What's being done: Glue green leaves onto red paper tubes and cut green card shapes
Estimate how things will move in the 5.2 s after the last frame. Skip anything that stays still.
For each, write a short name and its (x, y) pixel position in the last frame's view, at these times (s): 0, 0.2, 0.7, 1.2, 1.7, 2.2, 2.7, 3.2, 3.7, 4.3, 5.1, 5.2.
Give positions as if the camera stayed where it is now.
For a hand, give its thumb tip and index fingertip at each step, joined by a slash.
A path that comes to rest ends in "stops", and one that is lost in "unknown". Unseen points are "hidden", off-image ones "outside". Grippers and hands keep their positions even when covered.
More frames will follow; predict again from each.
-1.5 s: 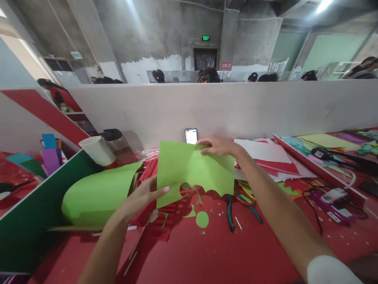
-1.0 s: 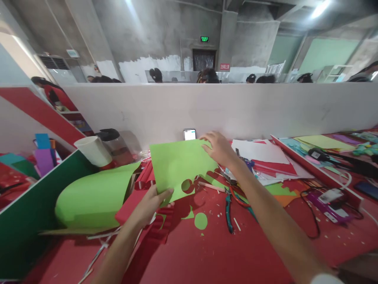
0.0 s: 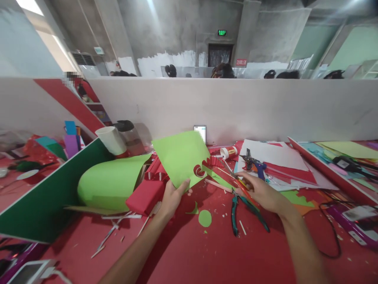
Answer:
light green card sheet with cut-outs: (181, 156) (172, 152) (164, 155) (169, 164) (168, 164) (169, 163) (170, 162) (170, 161) (172, 160) (174, 158) (179, 159) (179, 159)
orange-handled scissors: (238, 183) (222, 189) (206, 197) (198, 195) (199, 195) (200, 196) (200, 196) stops
left hand: (192, 179)/(190, 182) (189, 171)/(187, 171) (183, 171)/(183, 168) (185, 173)/(184, 169) (184, 174)/(182, 168) (184, 174)/(182, 167) (180, 172)/(179, 166) (182, 173)/(181, 164) (183, 174)/(183, 166) (184, 174)/(183, 166) (185, 178)/(184, 167) (185, 177)/(184, 167)
right hand: (237, 192)/(232, 179) (222, 199)/(216, 187) (202, 200)/(199, 193) (200, 198)/(194, 197) (198, 196)/(195, 194) (196, 198)/(195, 195) (196, 200)/(196, 195) (200, 197)/(196, 195) (201, 196)/(197, 193) (198, 199)/(197, 195) (201, 201)/(202, 200) (200, 201)/(203, 201)

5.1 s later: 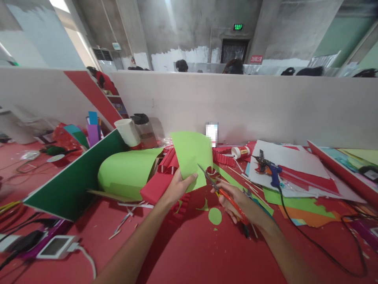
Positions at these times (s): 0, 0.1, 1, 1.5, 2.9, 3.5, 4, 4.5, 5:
light green card sheet with cut-outs: (193, 155) (193, 154) (199, 160) (200, 161) (206, 156) (208, 157) (210, 159) (211, 160) (213, 163)
left hand: (198, 173)/(196, 163) (198, 173)/(196, 163) (201, 179)/(200, 165) (202, 179)/(201, 164) (201, 171)/(192, 154) (200, 171)/(194, 154) (202, 172)/(196, 155) (202, 172)/(198, 156) (200, 171)/(196, 164)
right hand: (214, 198)/(214, 197) (214, 198)/(215, 198) (220, 199)/(218, 200) (219, 201)/(219, 202) (214, 197)/(213, 189) (214, 196)/(213, 191) stops

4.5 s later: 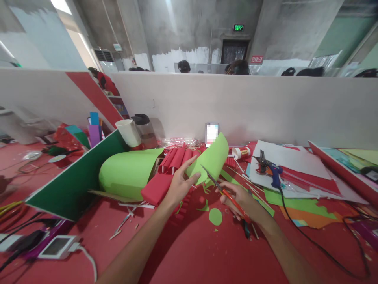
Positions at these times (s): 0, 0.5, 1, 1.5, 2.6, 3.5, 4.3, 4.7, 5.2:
light green card sheet with cut-outs: (211, 160) (213, 163) (215, 164) (215, 165) (218, 167) (219, 172) stops
left hand: (202, 172)/(198, 156) (200, 171)/(197, 164) (201, 172)/(197, 165) (199, 169)/(197, 166) (206, 174)/(203, 176) (204, 173)/(203, 177) (205, 175)/(204, 178) (204, 172)/(202, 174) (203, 173)/(203, 175)

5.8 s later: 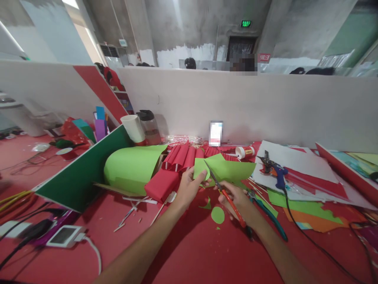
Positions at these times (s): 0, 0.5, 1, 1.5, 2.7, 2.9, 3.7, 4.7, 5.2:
right hand: (214, 199)/(213, 190) (215, 198)/(214, 191) (216, 198)/(215, 191) (216, 200)/(216, 192) (218, 200)/(219, 196) stops

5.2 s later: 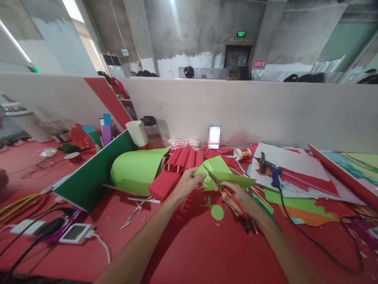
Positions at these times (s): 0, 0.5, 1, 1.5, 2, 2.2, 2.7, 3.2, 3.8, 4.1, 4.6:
left hand: (209, 174)/(208, 177) (209, 176)/(208, 179) (210, 175)/(209, 178) (210, 175)/(209, 178) (209, 175)/(209, 179) (208, 174)/(209, 178) (208, 174)/(208, 177) (205, 169)/(203, 171) (207, 172)/(206, 167) stops

